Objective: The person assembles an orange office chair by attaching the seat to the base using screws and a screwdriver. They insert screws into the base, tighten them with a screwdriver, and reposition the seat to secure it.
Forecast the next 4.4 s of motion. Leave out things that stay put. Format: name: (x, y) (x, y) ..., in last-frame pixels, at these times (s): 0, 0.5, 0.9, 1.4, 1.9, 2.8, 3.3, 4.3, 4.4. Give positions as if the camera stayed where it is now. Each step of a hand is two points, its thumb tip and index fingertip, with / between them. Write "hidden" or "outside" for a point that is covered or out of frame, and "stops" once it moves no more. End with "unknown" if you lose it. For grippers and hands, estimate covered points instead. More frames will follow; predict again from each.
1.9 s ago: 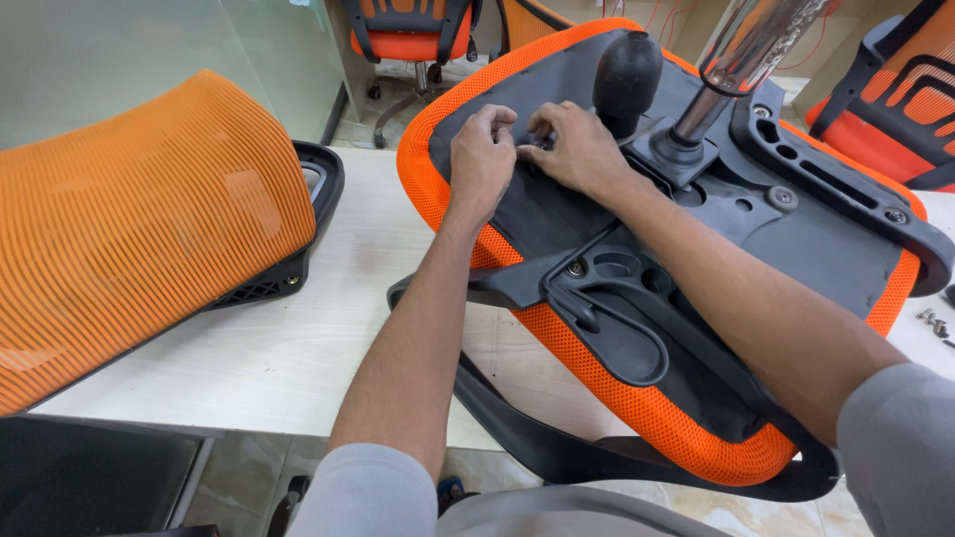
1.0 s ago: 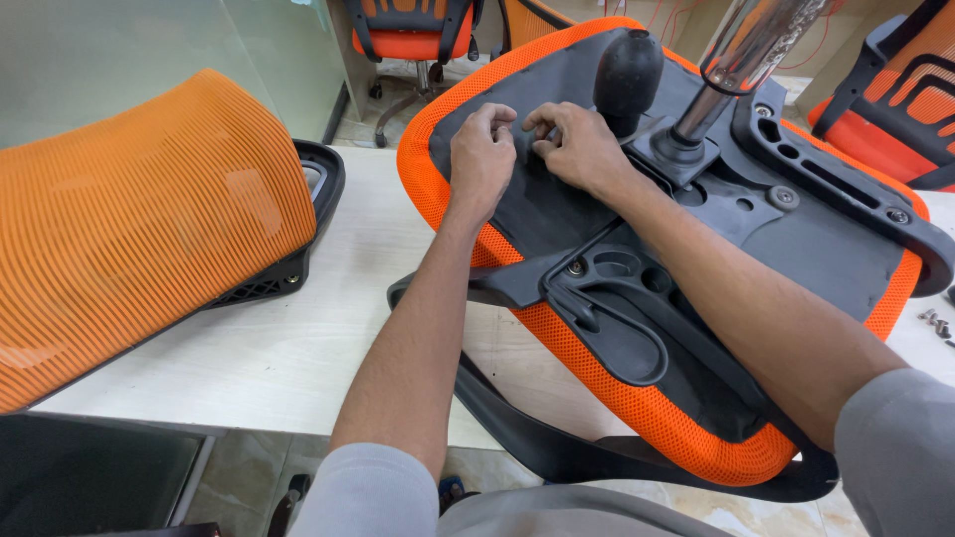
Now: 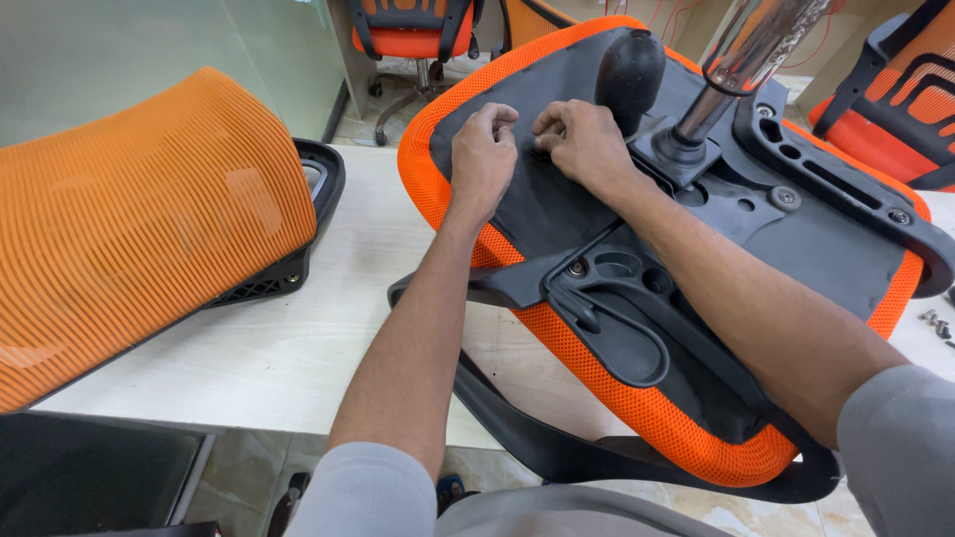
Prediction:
left hand: (506, 127)/(512, 114) (505, 128)/(511, 115) (503, 128)/(509, 115) (503, 128)/(508, 116) (503, 129)/(510, 116) (503, 129)/(512, 118) (502, 130)/(509, 119) (510, 167)/(511, 149) (514, 175)/(513, 153)
right hand: (542, 144)/(540, 128) (543, 147)/(539, 134) (534, 157)/(534, 130) (531, 150)/(534, 122) (530, 149)/(530, 124) (534, 146)/(529, 120) (531, 146)/(533, 126) (521, 144)/(539, 138) (515, 143)/(536, 135)

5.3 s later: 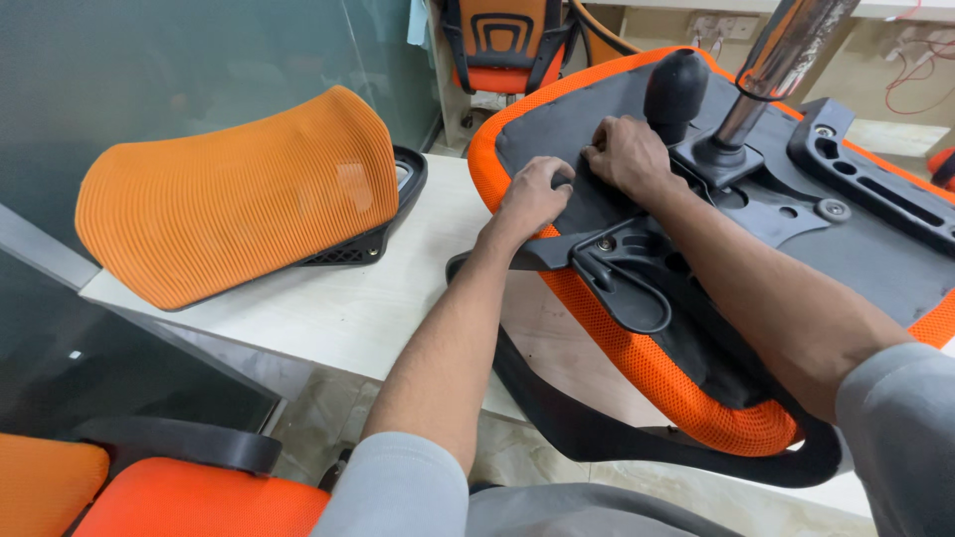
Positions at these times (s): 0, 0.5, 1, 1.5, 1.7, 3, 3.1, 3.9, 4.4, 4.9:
black-handled screwdriver: outside outside outside outside outside outside outside outside outside (675, 81)
left hand: (568, 189)/(569, 175) (561, 183)/(562, 175) (668, 171)/(670, 170) outside outside outside outside outside outside (568, 162)/(561, 151)
right hand: (587, 153)/(600, 143) (592, 144)/(599, 138) (750, 198)/(727, 181) outside outside outside outside outside outside (658, 68)/(655, 68)

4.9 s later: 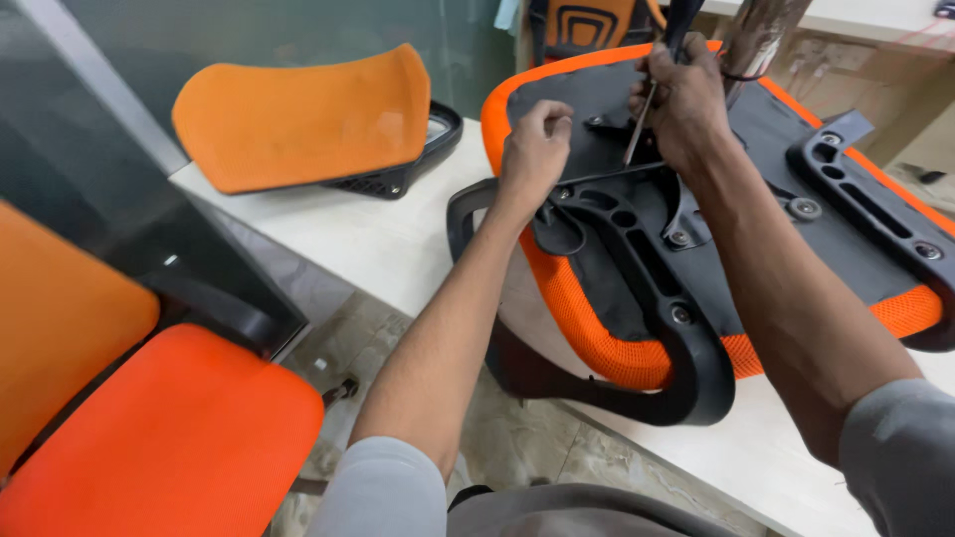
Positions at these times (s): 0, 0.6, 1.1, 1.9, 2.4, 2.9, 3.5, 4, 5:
black-handled screwdriver: (666, 60) (671, 26) (652, 15) outside (614, 11) (609, 10) (606, 8) (622, 13) (617, 12)
left hand: (568, 116)/(567, 109) (607, 129)/(605, 111) (618, 121)/(619, 99) (613, 98)/(618, 99) (614, 97)/(615, 98) (614, 102)/(613, 103) (613, 106)/(614, 105) (613, 98)/(615, 98) (623, 98)/(615, 105)
right hand: (659, 50)/(659, 50) (664, 37)/(670, 27) (636, 38)/(645, 25) (624, 8)/(623, 8) (628, 10)/(608, 17) (624, 14)/(600, 17) (611, 23)/(598, 24) (620, 28)/(614, 24) (625, 21)/(609, 21)

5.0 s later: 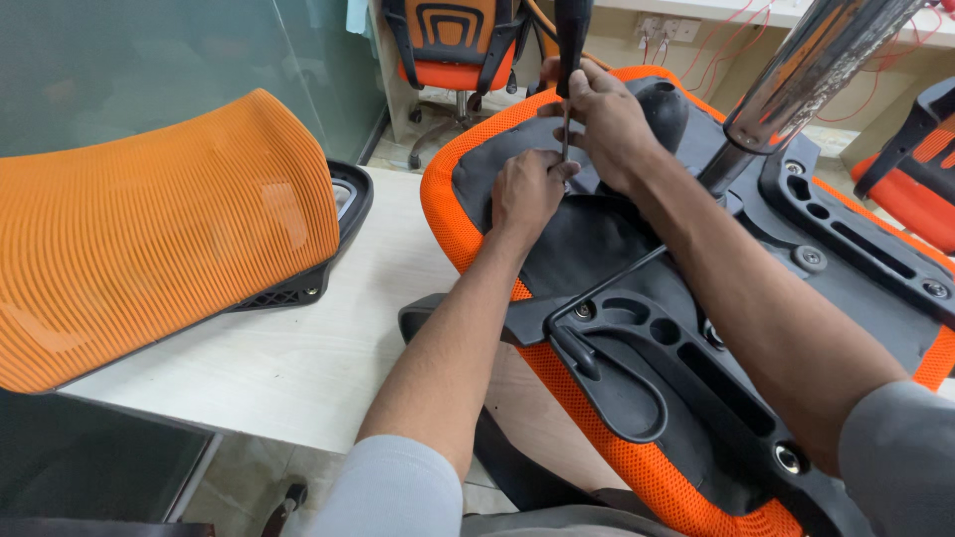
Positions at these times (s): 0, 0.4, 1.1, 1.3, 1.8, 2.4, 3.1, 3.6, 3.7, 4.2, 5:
black-handled screwdriver: (569, 72) (600, 65) (587, 66) (575, 73) (566, 65) (576, 65) (568, 65) (561, 69) (561, 70) (577, 68) (575, 75)
left hand: (578, 162)/(567, 169) (575, 164)/(568, 161) (569, 161)/(567, 161) (575, 163)/(563, 163) (572, 163)/(563, 164) (568, 163)/(562, 165) (570, 165)/(567, 167) (570, 164)/(566, 172) (572, 166)/(565, 172) (557, 166)/(557, 171) (553, 170)/(555, 179)
right hand: (571, 76)/(548, 76) (586, 68)/(573, 59) (578, 70)/(564, 64) (582, 70)/(558, 66) (563, 67)/(546, 60) (569, 57)/(553, 60) (565, 67)/(550, 69) (558, 71)/(545, 86) (560, 72)/(544, 89) (572, 75)/(561, 82) (577, 78)/(559, 85)

